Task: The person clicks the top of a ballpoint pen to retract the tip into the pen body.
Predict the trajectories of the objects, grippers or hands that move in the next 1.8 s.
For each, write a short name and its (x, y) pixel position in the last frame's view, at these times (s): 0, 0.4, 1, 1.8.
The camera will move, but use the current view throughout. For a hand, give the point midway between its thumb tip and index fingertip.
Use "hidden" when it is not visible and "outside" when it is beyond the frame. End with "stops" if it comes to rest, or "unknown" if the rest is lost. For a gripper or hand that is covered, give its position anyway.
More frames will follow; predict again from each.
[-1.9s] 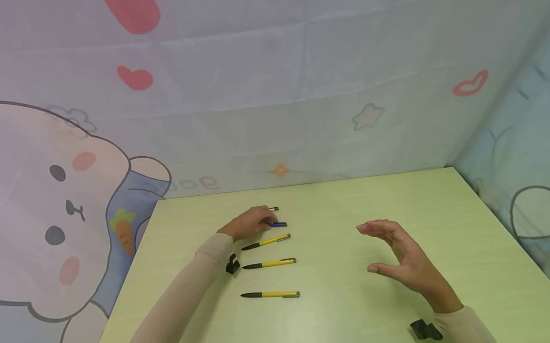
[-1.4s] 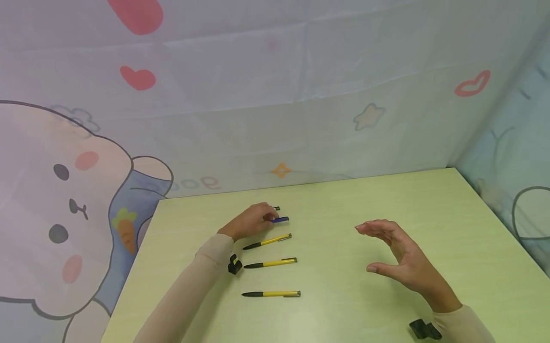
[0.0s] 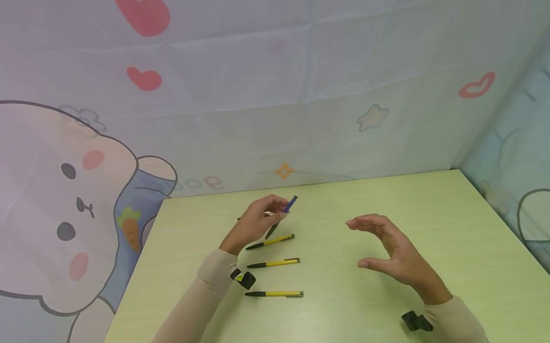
blue ballpoint pen: (282, 216) (288, 218) (297, 227) (313, 235)
left hand: (285, 208) (290, 209) (298, 214) (312, 222)
right hand: (351, 237) (350, 236) (343, 234) (328, 230)

